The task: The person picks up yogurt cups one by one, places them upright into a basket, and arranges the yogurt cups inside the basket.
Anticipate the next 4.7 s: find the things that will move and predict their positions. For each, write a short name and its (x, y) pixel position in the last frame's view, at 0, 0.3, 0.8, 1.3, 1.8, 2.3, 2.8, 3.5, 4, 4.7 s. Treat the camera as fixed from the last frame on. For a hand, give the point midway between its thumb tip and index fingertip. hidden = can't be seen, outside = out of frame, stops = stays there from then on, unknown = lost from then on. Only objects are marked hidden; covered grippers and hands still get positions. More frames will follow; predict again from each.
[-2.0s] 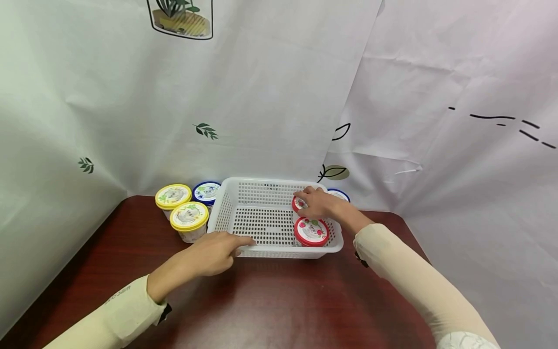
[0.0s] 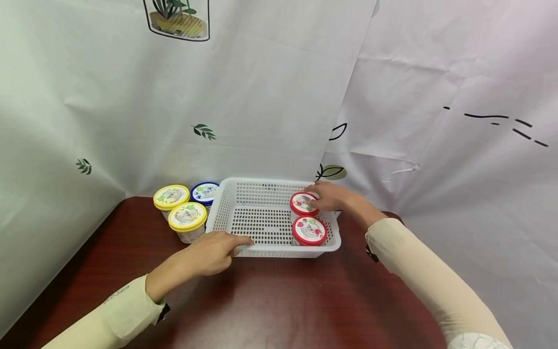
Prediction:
yogurt cup with blue lid: (334, 199) (334, 199) (334, 199) (334, 199) (335, 203) (335, 204) (335, 205) (336, 207) (338, 209) (341, 211)
right hand: (302, 198) (307, 197) (317, 197) (322, 195) (327, 200) (323, 204) (323, 205) (323, 205) (327, 206) (327, 209)

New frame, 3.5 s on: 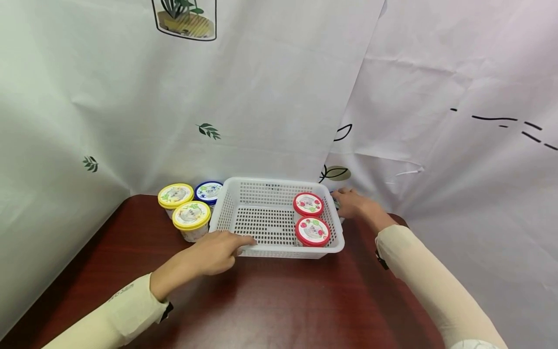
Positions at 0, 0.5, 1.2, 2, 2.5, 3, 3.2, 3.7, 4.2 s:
yogurt cup with blue lid: (340, 207) (342, 210) (346, 212) (349, 214) (352, 213) (354, 205) (352, 204) (351, 197) (347, 189)
right hand: (327, 206) (331, 207) (331, 210) (336, 210) (341, 210) (344, 201) (343, 200) (342, 194) (336, 186)

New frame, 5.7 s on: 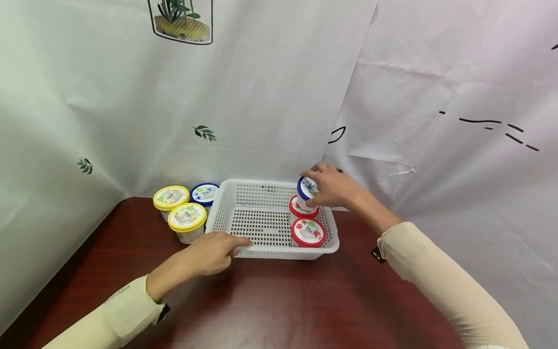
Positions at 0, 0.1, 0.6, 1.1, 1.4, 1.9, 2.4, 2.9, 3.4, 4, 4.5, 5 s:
yogurt cup with blue lid: (311, 190) (310, 193) (298, 199) (286, 206) (278, 212) (270, 221) (269, 225) (268, 227) (267, 230) (269, 232) stops
right hand: (300, 190) (298, 192) (286, 199) (273, 207) (265, 213) (257, 222) (255, 226) (254, 228) (252, 231) (255, 233) stops

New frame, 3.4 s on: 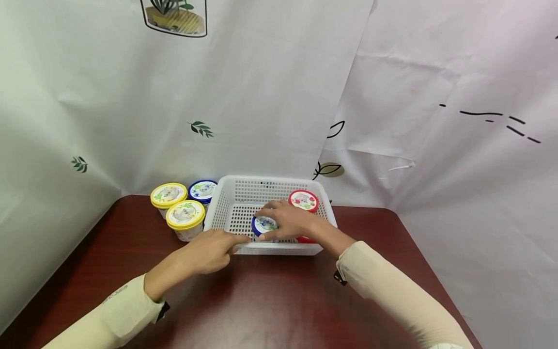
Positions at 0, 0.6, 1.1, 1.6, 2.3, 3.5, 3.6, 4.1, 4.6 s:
left hand: (236, 250) (236, 250) (236, 250) (238, 249) (238, 226) (195, 209) (196, 211) (195, 220) (194, 223)
right hand: (251, 228) (254, 230) (254, 231) (258, 230) (278, 226) (301, 246) (303, 247) (311, 251) (314, 250)

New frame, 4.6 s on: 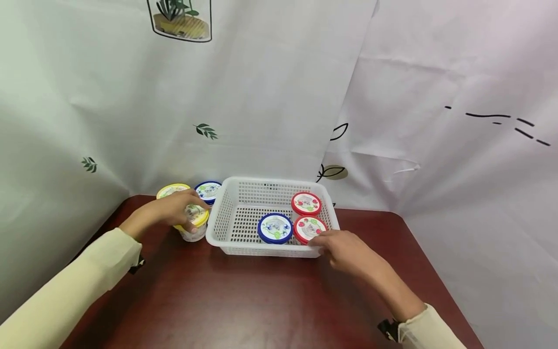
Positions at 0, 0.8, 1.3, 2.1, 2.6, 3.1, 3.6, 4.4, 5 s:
yogurt cup with yellow lid: (192, 220) (192, 221) (191, 221) (189, 219) (185, 209) (195, 194) (214, 202) (236, 217) (238, 223)
left hand: (197, 223) (195, 224) (198, 225) (194, 224) (189, 211) (199, 196) (219, 206) (243, 221) (243, 226)

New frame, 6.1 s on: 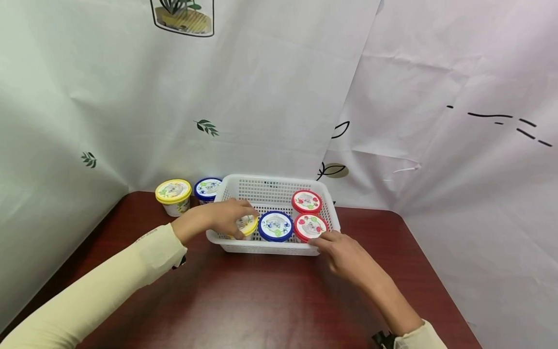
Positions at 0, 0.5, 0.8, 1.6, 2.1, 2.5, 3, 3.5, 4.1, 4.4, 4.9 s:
left hand: (248, 229) (249, 229) (249, 229) (253, 226) (246, 215) (231, 201) (201, 187) (188, 190) (181, 194) stops

